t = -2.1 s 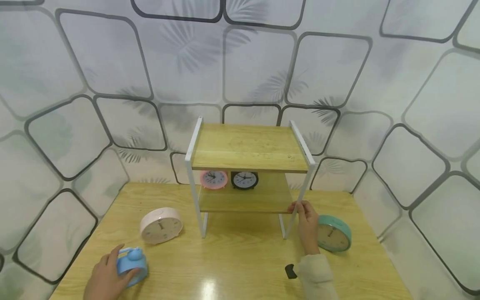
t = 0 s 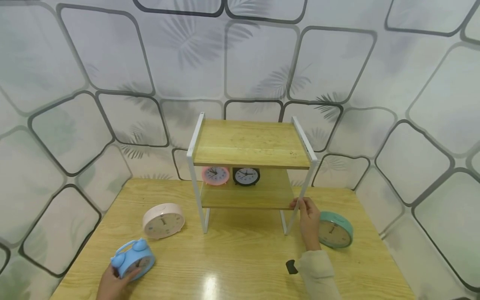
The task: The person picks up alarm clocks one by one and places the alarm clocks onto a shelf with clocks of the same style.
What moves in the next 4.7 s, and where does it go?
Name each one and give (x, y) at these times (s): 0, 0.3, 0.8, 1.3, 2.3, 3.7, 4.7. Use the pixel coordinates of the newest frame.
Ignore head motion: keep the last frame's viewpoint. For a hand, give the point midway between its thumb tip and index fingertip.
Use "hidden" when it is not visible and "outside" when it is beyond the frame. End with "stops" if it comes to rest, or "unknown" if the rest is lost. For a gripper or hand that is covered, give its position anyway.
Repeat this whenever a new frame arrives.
blue twin-bell alarm clock: (134, 259) (135, 259) (142, 259) (151, 254) (154, 252) (158, 254) (186, 248)
left hand: (133, 260) (133, 262) (140, 260) (150, 256) (150, 246) (158, 259) (186, 250)

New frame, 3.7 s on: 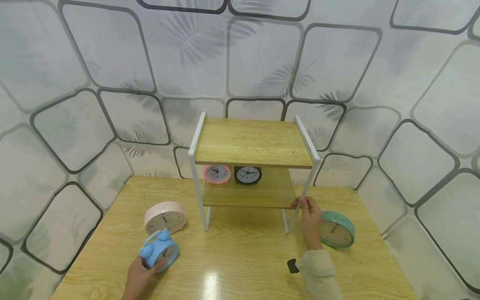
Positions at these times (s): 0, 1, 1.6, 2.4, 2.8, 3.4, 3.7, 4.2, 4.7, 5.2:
blue twin-bell alarm clock: (160, 252) (187, 246) (229, 226) (262, 189) (266, 189) (275, 188) (276, 188) (277, 187) stops
left hand: (159, 257) (187, 248) (227, 228) (260, 188) (264, 189) (274, 186) (273, 185) (269, 186) (267, 184) (285, 186)

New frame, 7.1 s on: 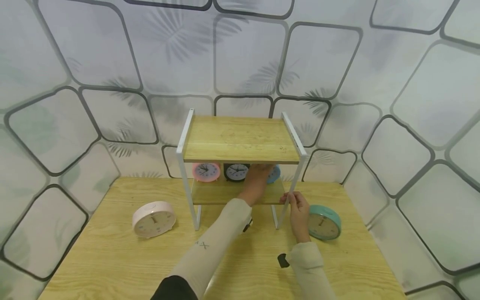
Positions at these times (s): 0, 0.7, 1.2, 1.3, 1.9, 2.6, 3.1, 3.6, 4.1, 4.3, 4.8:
left hand: (271, 169) (256, 195) (180, 194) (179, 192) (192, 191) stops
right hand: (287, 194) (286, 194) (292, 191) (296, 191) (333, 210) (337, 217) (330, 216) (328, 217) (330, 219) (331, 223) (325, 230)

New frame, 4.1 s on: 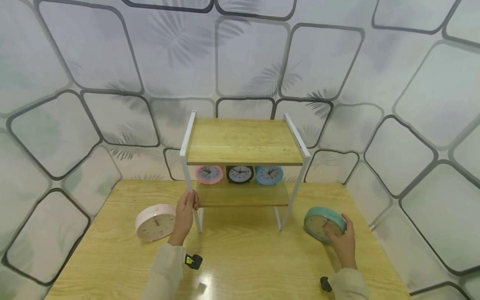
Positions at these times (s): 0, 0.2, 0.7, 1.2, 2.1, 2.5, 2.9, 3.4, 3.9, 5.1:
right hand: (333, 220) (335, 224) (328, 230) (325, 231) (323, 231) (322, 231) (321, 231) (323, 232) stops

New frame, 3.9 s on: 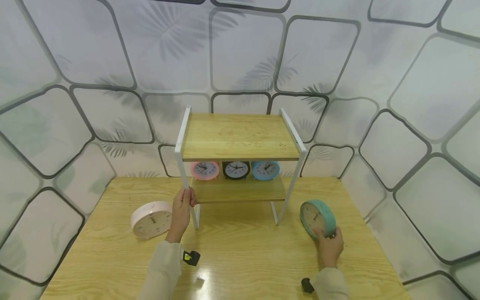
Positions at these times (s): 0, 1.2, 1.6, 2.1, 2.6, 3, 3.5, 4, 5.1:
teal round alarm clock: (318, 220) (317, 220) (317, 220) (316, 219) (314, 220) (312, 221) (316, 218) (318, 208) (328, 183)
right hand: (320, 225) (321, 228) (320, 226) (317, 221) (315, 222) (313, 225) (317, 222) (318, 213) (329, 185)

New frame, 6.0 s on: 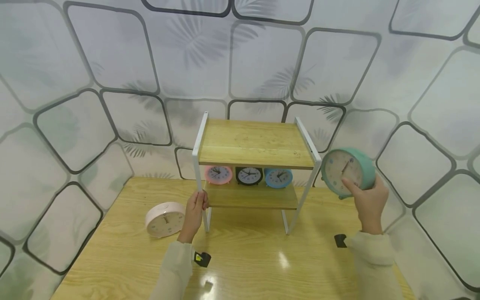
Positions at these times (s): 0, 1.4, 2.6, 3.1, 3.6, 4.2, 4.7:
teal round alarm clock: (348, 172) (351, 137) (324, 122) (316, 122) (305, 125) (295, 129) (291, 129)
right hand: (350, 172) (353, 136) (327, 119) (319, 121) (310, 123) (301, 126) (297, 126)

